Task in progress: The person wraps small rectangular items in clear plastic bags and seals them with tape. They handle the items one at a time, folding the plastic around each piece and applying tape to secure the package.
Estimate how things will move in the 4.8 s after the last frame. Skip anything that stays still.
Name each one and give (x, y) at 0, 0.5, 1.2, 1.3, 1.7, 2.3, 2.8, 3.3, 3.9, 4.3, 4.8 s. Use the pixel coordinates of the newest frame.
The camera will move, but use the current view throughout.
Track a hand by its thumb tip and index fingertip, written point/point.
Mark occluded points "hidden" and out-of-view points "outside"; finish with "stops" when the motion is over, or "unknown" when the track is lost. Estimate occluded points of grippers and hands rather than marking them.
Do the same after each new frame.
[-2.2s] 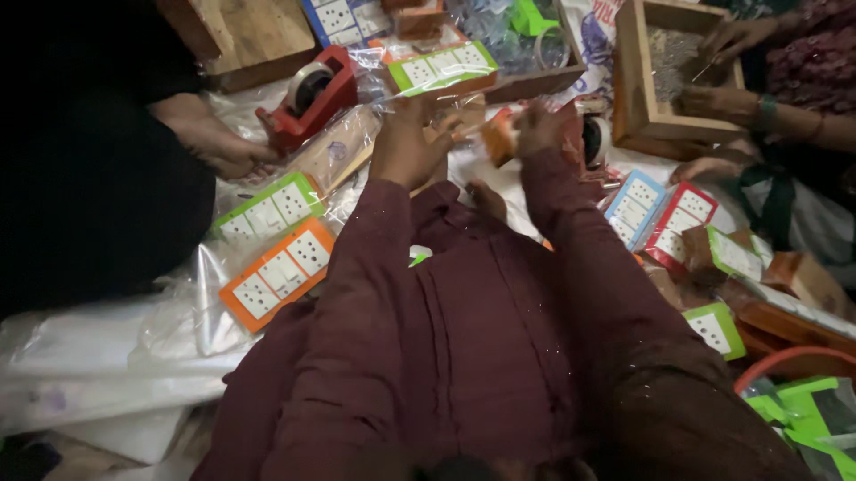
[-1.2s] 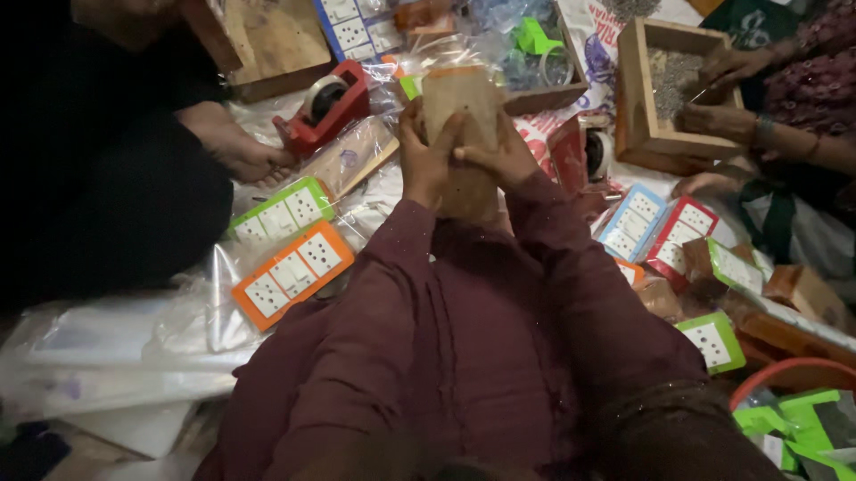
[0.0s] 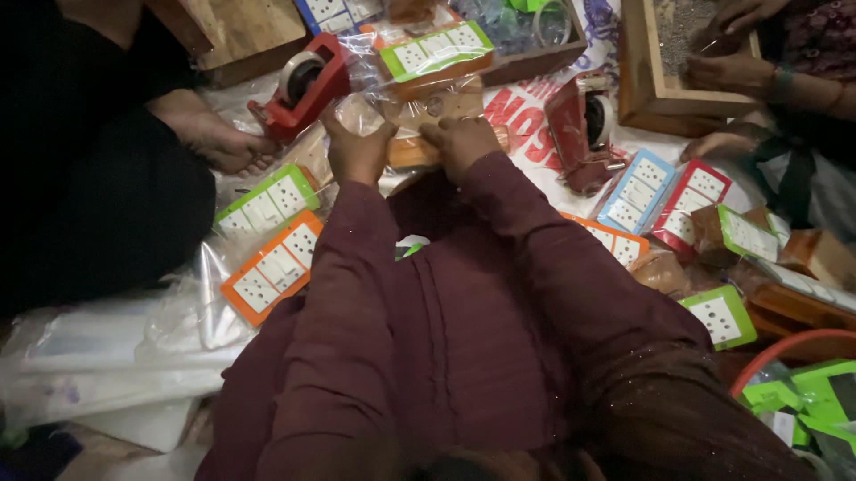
orange wooden switchboard in clear plastic bag: (425, 147) (421, 128) (441, 137) (445, 141) (440, 137) (438, 138) (419, 139) (429, 133) (438, 123) stops
left hand: (392, 122)/(319, 101) (392, 114)/(346, 85) (402, 104)/(379, 74) (400, 102)/(381, 74) (390, 98)/(377, 75) (372, 95)/(371, 78) (359, 103)/(363, 81) (427, 119)/(416, 82) (446, 138)/(455, 90) (442, 136)/(454, 82) (443, 140)/(465, 88)
right hand: (442, 147)/(428, 134) (434, 144)/(438, 132) (482, 140)/(479, 125) (500, 142)/(498, 127) (522, 110)/(523, 107) (522, 108)/(522, 96) (454, 128)/(452, 122) (446, 130)/(438, 123) (446, 140)/(449, 133) (446, 141)/(440, 132) (442, 139)/(449, 126)

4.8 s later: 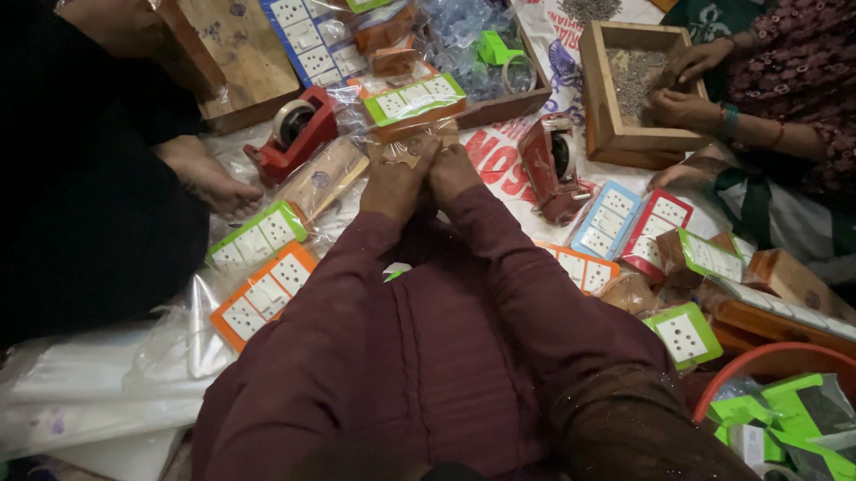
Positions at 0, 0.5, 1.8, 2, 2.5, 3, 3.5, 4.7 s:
orange wooden switchboard in clear plastic bag: (421, 160) (435, 166) (428, 176) (431, 174) (422, 172) (426, 176) (424, 177) (428, 172)
dark red tape dispenser: (551, 166) (551, 166) (551, 166) (551, 166) (551, 166) (552, 165) (512, 153) (516, 157)
left hand: (423, 179)/(440, 132) (432, 172)/(443, 127) (428, 169)/(431, 130) (429, 169)/(431, 142) (416, 188)/(414, 139) (423, 193)/(412, 126) stops
right hand: (425, 178)/(431, 167) (460, 169)/(455, 147) (440, 205)/(432, 187) (435, 204)/(427, 185) (446, 200)/(436, 178) (547, 200)/(571, 191) (529, 183)/(537, 174) (434, 166)/(441, 169)

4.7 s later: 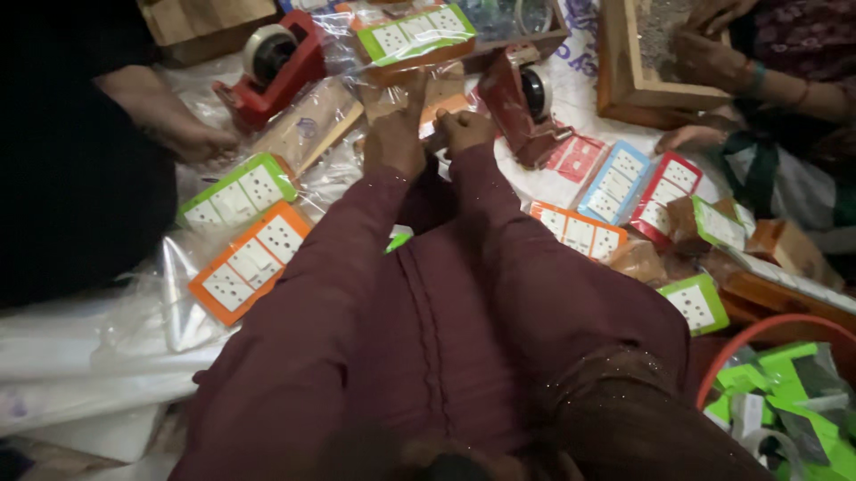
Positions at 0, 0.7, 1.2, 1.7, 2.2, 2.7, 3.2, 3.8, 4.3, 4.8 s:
orange wooden switchboard in clear plastic bag: (428, 120) (424, 117) (417, 128) (426, 126) (419, 120) (426, 120) (426, 112) (413, 117) (409, 135) (440, 116)
left hand: (415, 137)/(415, 64) (418, 133)/(399, 63) (392, 151)/(395, 89) (388, 162)/(407, 93) (408, 151)/(395, 87) (417, 153)/(405, 90) (408, 144)/(410, 89) (383, 148)/(360, 76) (395, 138)/(409, 104) (438, 147)/(413, 84)
right hand: (435, 113)/(441, 118) (451, 121)/(469, 125) (443, 158)/(434, 103) (559, 104)/(566, 98) (553, 131)/(566, 131) (548, 138)/(554, 142) (422, 126)/(420, 134) (414, 156)/(430, 149) (425, 140)/(423, 107) (442, 131)/(450, 76)

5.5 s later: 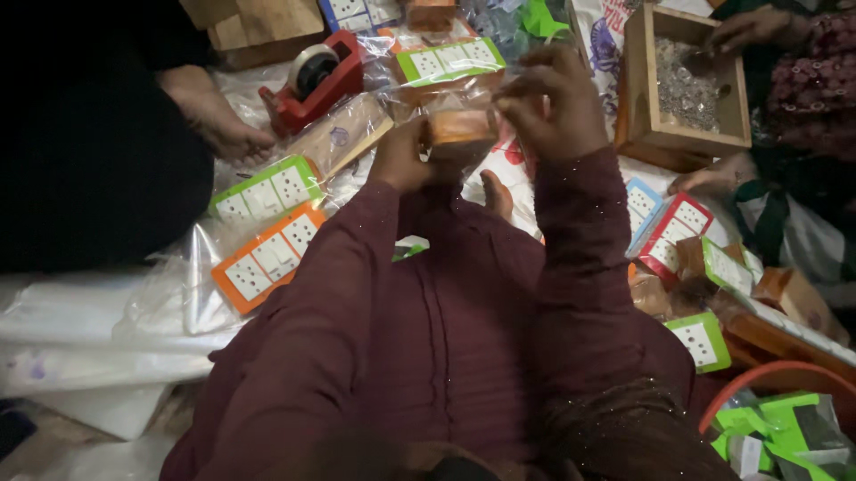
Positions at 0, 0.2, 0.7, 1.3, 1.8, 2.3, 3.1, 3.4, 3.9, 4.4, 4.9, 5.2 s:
orange wooden switchboard in clear plastic bag: (459, 136) (468, 141) (474, 140) (464, 135) (438, 138) (462, 132) (478, 132) (472, 133) (454, 130) (447, 141) (457, 139) (459, 132)
left hand: (452, 168)/(444, 127) (458, 168)/(450, 122) (458, 170)/(451, 126) (456, 166)/(447, 129) (450, 163)/(434, 116) (453, 151)/(450, 112) (472, 151)/(473, 127) (471, 132)/(475, 120) (469, 139)/(455, 93) (436, 106)/(441, 90) (446, 141)/(451, 117) (453, 144)/(433, 79)
right hand: (495, 118)/(500, 109) (480, 133)/(494, 129) (504, 98)/(510, 90) (460, 117)/(480, 107) (436, 111)/(449, 124) (472, 92)/(486, 106) (525, 105)/(534, 100) (502, 102)/(508, 95) (460, 120)/(466, 116) (448, 137)/(453, 138) (474, 142)/(464, 125) (472, 145)/(476, 98)

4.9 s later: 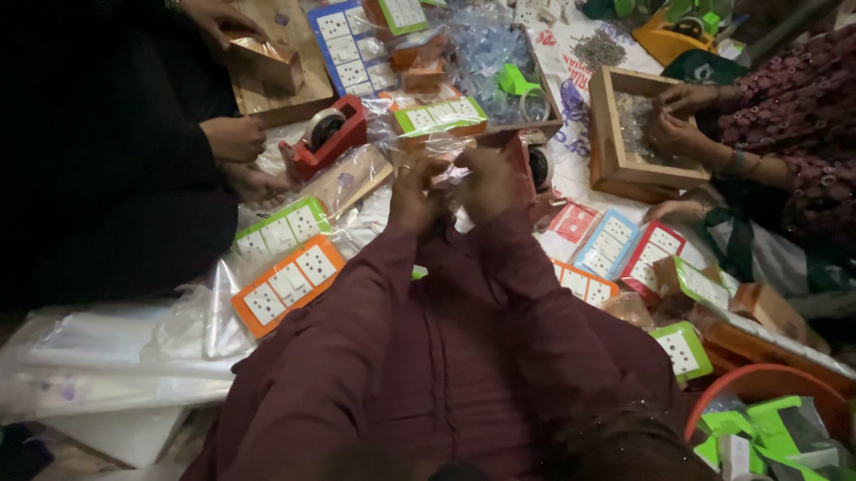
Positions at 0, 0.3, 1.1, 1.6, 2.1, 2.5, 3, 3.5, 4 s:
left hand: (440, 183)/(443, 163) (446, 185)/(427, 132) (440, 179)/(417, 132) (439, 176)/(420, 132) (449, 181)/(456, 143) (446, 183)/(451, 152) (451, 188)/(456, 151) (450, 186)/(449, 144) (457, 184)/(442, 136)
right hand: (463, 182)/(454, 168) (463, 186)/(464, 147) (460, 180)/(450, 160) (454, 191)/(452, 168) (462, 181)/(461, 174) (598, 163)/(602, 155) (549, 200)/(546, 196) (557, 209)/(559, 208) (505, 157)/(505, 153)

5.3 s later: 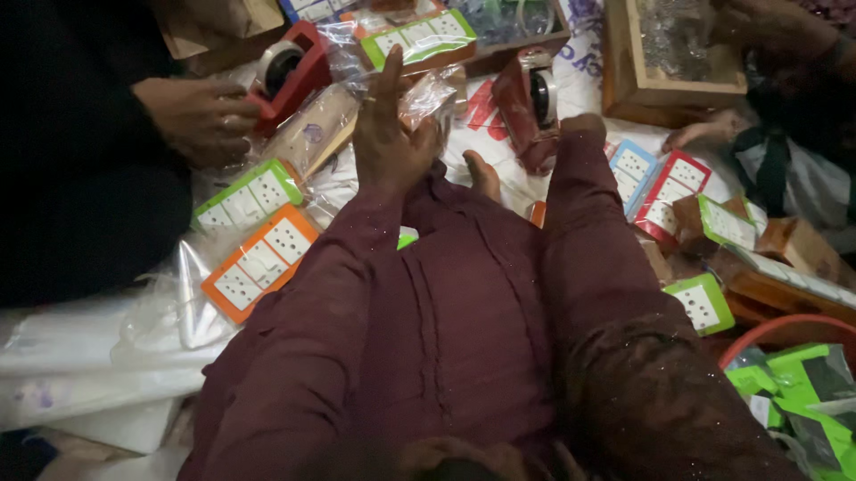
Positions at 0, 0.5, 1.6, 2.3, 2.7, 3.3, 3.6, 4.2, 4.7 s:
orange wooden switchboard in clear plastic bag: (427, 110) (426, 108) (446, 111) (431, 102) (435, 122) (413, 100) (420, 102) (413, 94) (407, 91)
left hand: (425, 118)/(392, 51) (431, 121)/(390, 46) (454, 124)/(417, 48) (436, 118)/(383, 26) (408, 113)/(387, 115) (446, 129)/(362, 35) (448, 131)/(381, 31) (434, 127)/(365, 27) (433, 126)/(352, 29)
right hand: (561, 120)/(568, 120) (557, 150)/(569, 143) (466, 93)/(472, 107) (433, 133)/(445, 148) (454, 117)/(438, 130) (433, 131)/(434, 82) (449, 119)/(449, 110) (457, 103)/(459, 87) (439, 115)/(442, 93)

